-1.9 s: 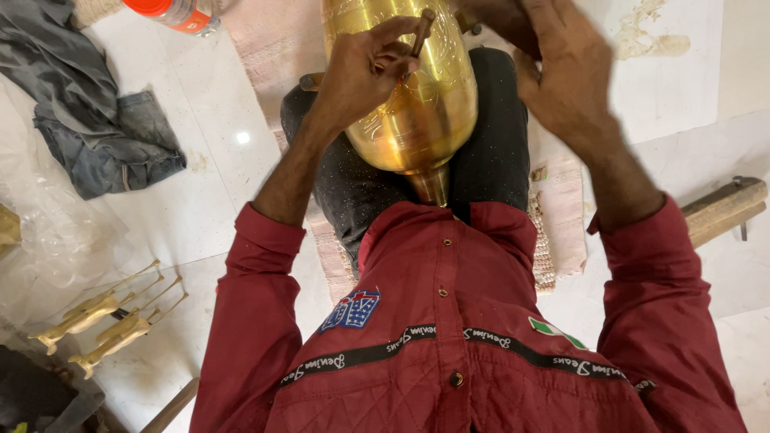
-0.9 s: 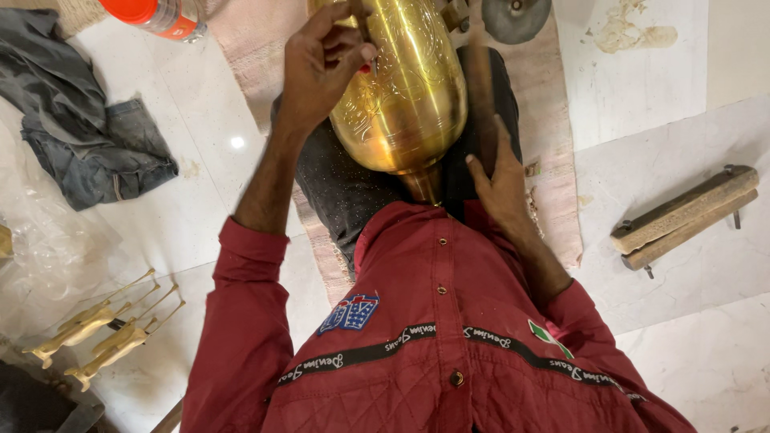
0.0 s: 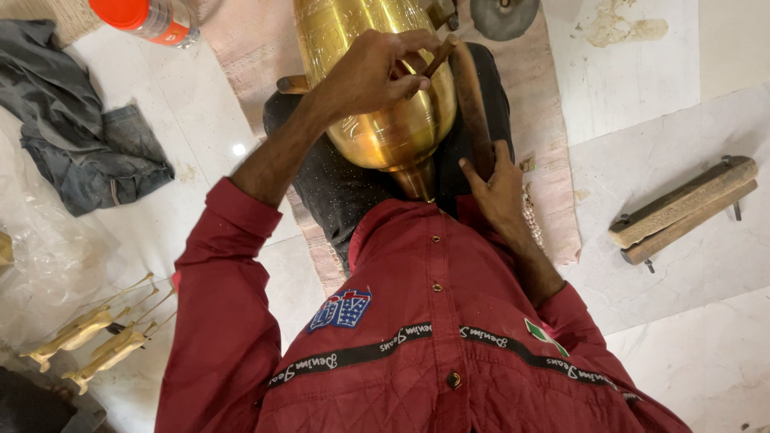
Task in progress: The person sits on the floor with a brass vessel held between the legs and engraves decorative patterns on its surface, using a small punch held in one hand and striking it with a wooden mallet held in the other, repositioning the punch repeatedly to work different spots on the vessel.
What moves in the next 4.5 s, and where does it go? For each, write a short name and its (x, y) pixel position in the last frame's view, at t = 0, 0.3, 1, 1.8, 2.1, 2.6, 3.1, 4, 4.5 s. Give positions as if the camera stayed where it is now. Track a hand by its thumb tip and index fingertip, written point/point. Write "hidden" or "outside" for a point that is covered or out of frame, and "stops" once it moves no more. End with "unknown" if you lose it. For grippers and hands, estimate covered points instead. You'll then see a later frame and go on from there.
small metal engraving punch: (434, 64) (443, 67) (448, 71) (456, 92) (452, 97) (448, 102) (445, 108) (443, 109) (416, 48)
flat wooden mallet: (472, 106) (466, 111) (526, 68) (530, 115) (503, 106) (508, 118) (544, 125) (494, 98) (468, 81)
left hand: (426, 81)/(442, 46) (430, 81)/(450, 56) (435, 79)/(461, 56) (434, 96)/(461, 85) (437, 100)/(464, 91) (429, 105)/(457, 97) (423, 111)/(453, 107) (425, 106)/(453, 101) (411, 60)/(423, 28)
right hand: (463, 158)/(485, 148) (466, 163)/(485, 145) (497, 111)/(512, 105) (483, 142)/(496, 139) (484, 139)/(497, 141) (484, 138)/(497, 142) (496, 134)/(506, 141) (478, 131)/(493, 128) (467, 135)/(490, 112)

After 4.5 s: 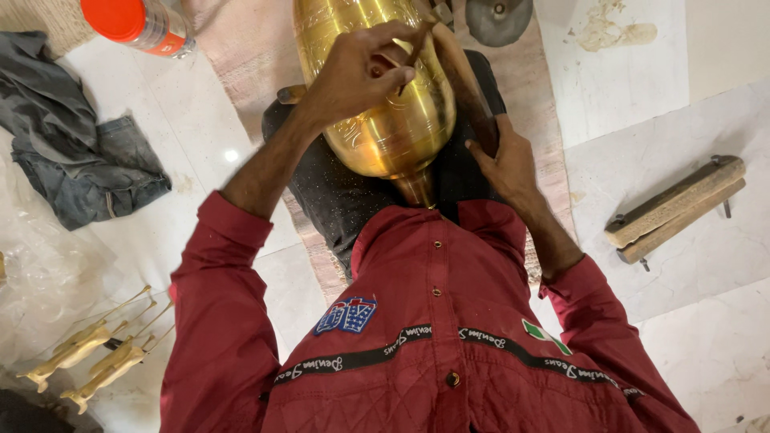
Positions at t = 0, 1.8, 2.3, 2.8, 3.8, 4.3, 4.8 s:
small metal engraving punch: (413, 57) (368, 78) (366, 83) (350, 82) (431, 101) (433, 116) (434, 107)
flat wooden mallet: (464, 88) hidden (344, 21) (383, 20) (468, 123) (505, 145) (524, 135)
left hand: (409, 68)/(420, 37) (382, 83)/(350, 46) (381, 85)/(352, 55) (362, 80)/(329, 57) (419, 104)/(446, 94) (416, 108)/(440, 108) (415, 102)/(439, 97)

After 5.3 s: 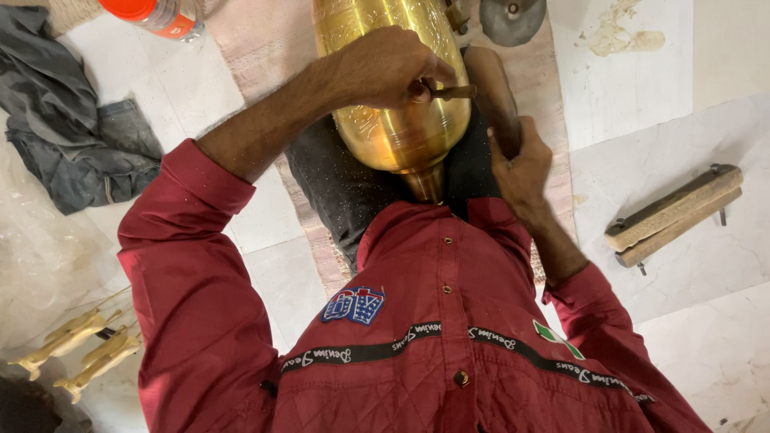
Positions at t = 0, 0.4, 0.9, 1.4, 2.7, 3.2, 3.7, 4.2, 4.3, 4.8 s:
small metal engraving punch: (445, 94) (447, 84) (436, 77) (427, 63) (393, 64) (382, 71) (320, 71) (313, 125) (317, 118) (324, 118)
flat wooden mallet: (494, 100) (578, 73) (539, 67) (476, 36) hidden hidden hidden (494, 46) (479, 54) (475, 45)
left hand: (428, 92)/(451, 81) (431, 91)/(455, 72) (426, 84)/(446, 64) (406, 73)/(428, 52) (399, 78)/(388, 44) (394, 79)/(377, 48) (331, 69)/(321, 52) (310, 122)/(327, 121) (316, 114)/(332, 123) (325, 123)/(334, 130)
right hand: (492, 128)/(507, 126) (505, 110)/(524, 107) (501, 101)/(520, 95) (502, 61)/(519, 45) unknown

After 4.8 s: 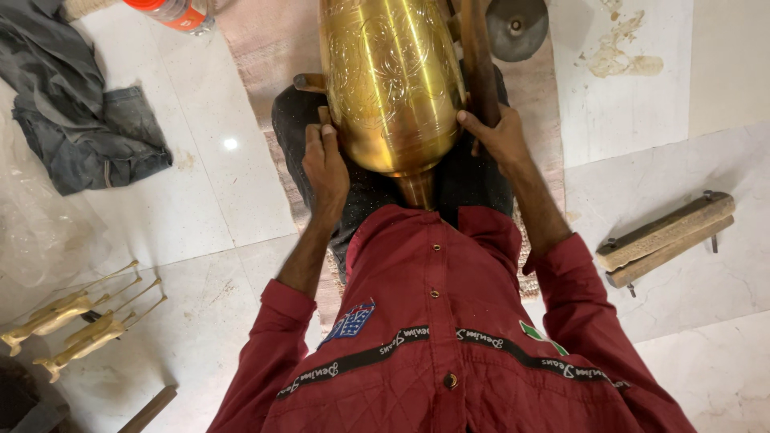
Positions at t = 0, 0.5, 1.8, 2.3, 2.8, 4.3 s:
small metal engraving punch: (325, 118) (428, 77) (448, 114) (449, 111) (447, 107) (432, 84)
flat wooden mallet: (476, 58) (470, 118) (547, 130) (542, 119) (536, 113) (497, 55)
left hand: (325, 123)/(334, 131) (419, 89)/(430, 74) (433, 116)/(461, 105) (437, 111)/(464, 101) (430, 109)/(462, 99) (418, 97)/(436, 70)
right hand: (453, 104)/(459, 99) (463, 169)/(482, 151) (485, 151)/(504, 141) (485, 143)/(501, 138) (491, 137)/(509, 130) (506, 91)/(521, 74)

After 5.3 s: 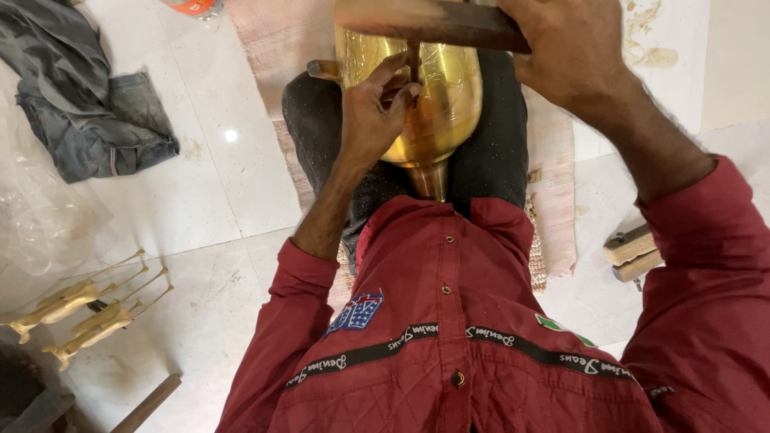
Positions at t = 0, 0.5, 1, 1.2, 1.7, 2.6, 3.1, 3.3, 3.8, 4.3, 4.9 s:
small metal engraving punch: (414, 67) (398, 77) (417, 71) (443, 93) (453, 109) (450, 113) (447, 111) (444, 113) (440, 106) (436, 103) (424, 101)
flat wooden mallet: (433, 23) (408, 32) (476, 71) (481, 104) (484, 114) (574, 118) (563, 114) (590, 114) (576, 94) (552, 89) (475, 78)
left hand: (415, 87)/(411, 52) (410, 89)/(393, 58) (412, 80)/(419, 47) (423, 94)/(454, 76) (437, 110)/(468, 96) (437, 115)/(463, 100) (434, 113)/(459, 98) (432, 116)/(458, 97) (429, 114)/(451, 93) (421, 110)/(446, 85) (412, 111)/(428, 87)
right hand: (507, 41)/(507, 13) (494, 34)/(479, 14) (508, 114)/(527, 97) (490, 149)/(508, 134) (495, 153)/(507, 142) (506, 140)/(522, 133) (507, 138)/(520, 133) (511, 135)/(523, 137) (510, 130)/(522, 125) (509, 127)/(524, 119) (508, 129)/(522, 117)

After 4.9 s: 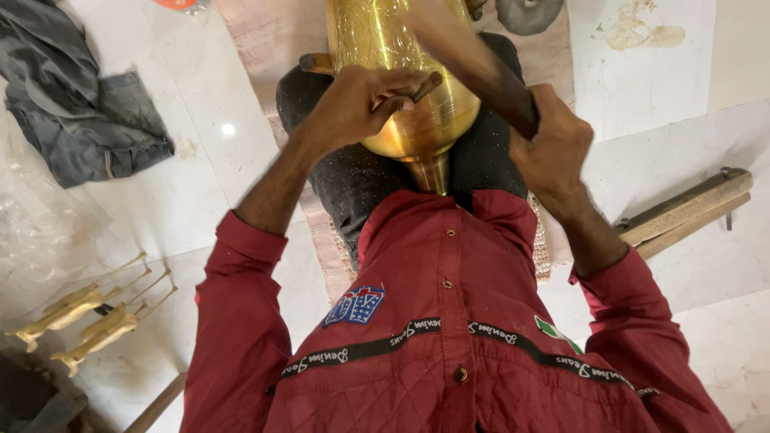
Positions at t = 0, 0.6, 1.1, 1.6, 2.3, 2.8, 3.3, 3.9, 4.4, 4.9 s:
small metal engraving punch: (421, 91) (286, 107) (313, 106) (295, 105) (442, 51) (448, 43) (450, 47) (454, 43) (457, 50) (459, 58)
flat wooden mallet: (474, 66) (529, 53) (523, 33) (505, 45) (485, 71) (500, 45) (520, 28) (525, 43) (508, 37) (533, 48)
left hand: (410, 102)/(426, 77) (296, 101)/(281, 88) (299, 91)/(309, 86) (295, 93)/(278, 86) (438, 68)/(453, 21) (441, 62)/(456, 18) (439, 61)/(459, 18) (447, 59)/(466, 15) (447, 61)/(470, 28) (442, 63)/(471, 36)
right hand: (509, 118)/(523, 105) (478, 93)/(487, 96) (474, 57)/(473, 55) (473, 81)/(478, 68) (494, 125)/(514, 111) (516, 99)/(530, 80) (516, 65)/(531, 48) (514, 72)/(528, 56) (514, 81)/(530, 67) (514, 94)/(529, 82)

